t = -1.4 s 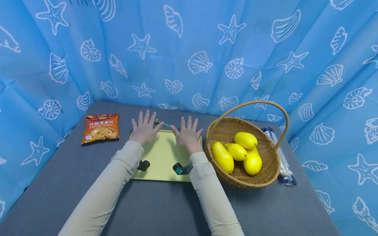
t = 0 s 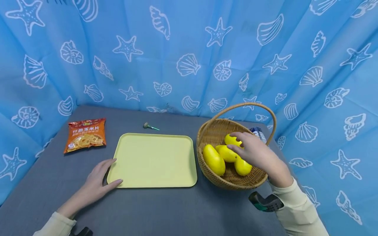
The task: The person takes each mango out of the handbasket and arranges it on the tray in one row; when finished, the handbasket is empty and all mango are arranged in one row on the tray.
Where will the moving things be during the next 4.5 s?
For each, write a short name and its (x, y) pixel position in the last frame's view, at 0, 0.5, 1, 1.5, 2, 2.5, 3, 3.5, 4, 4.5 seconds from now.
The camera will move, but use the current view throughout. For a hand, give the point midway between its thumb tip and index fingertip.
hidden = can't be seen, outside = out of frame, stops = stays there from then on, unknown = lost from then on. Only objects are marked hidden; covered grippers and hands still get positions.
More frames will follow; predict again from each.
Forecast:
yellow mango: (233, 140) (235, 141) (234, 140) (235, 141) (236, 137) (235, 141) (224, 148) (167, 153) (140, 144) (130, 143)
right hand: (231, 143) (242, 137) (240, 138) (240, 139) (242, 137) (244, 143) (234, 156) (177, 159) (146, 145) (135, 143)

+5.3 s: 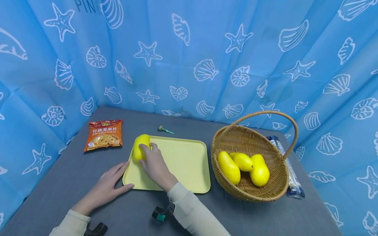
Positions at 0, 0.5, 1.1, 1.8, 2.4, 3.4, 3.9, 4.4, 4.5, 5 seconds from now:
right hand: (144, 153) (145, 153) (145, 153) (166, 165) (226, 170) (248, 159) (247, 158) (246, 158) (246, 158) (249, 158)

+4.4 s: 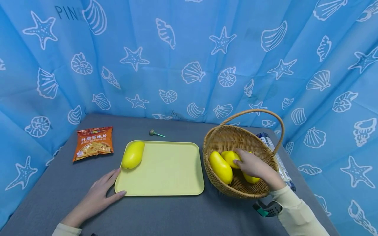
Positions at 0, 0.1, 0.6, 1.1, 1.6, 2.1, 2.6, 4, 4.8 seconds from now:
yellow mango: (232, 159) (232, 159) (235, 158) (236, 157) (238, 156) (230, 160) (193, 160) (155, 153) (151, 153)
right hand: (237, 156) (237, 156) (240, 156) (243, 155) (245, 157) (240, 165) (201, 167) (158, 159) (153, 159)

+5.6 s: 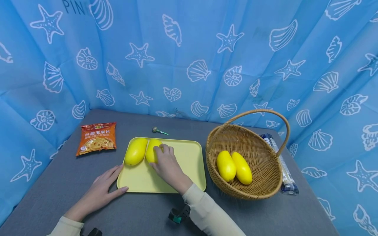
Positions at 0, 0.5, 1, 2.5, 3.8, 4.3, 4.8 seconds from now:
yellow mango: (226, 166) (226, 166) (226, 166) (225, 166) (225, 165) (229, 162) (232, 158)
right hand: (156, 156) (160, 157) (188, 165) (227, 166) (229, 166) (231, 163) (235, 160)

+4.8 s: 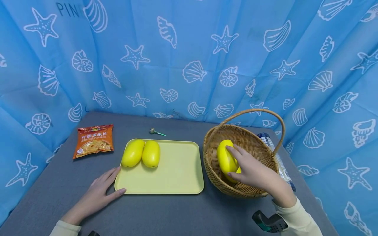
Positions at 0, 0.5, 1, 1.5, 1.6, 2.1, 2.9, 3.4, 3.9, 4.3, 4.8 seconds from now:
yellow mango: (227, 159) (227, 157) (208, 160) (181, 158) (179, 157) (174, 158) (169, 157) stops
right hand: (231, 160) (230, 162) (213, 167) (186, 164) (183, 162) (177, 161) (174, 158) stops

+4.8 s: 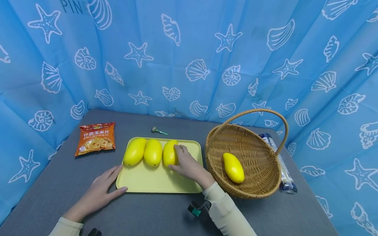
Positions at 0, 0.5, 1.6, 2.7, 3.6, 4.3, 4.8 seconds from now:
right hand: (175, 155) (180, 158) (232, 164) (236, 166) (235, 167) (238, 163) (238, 164)

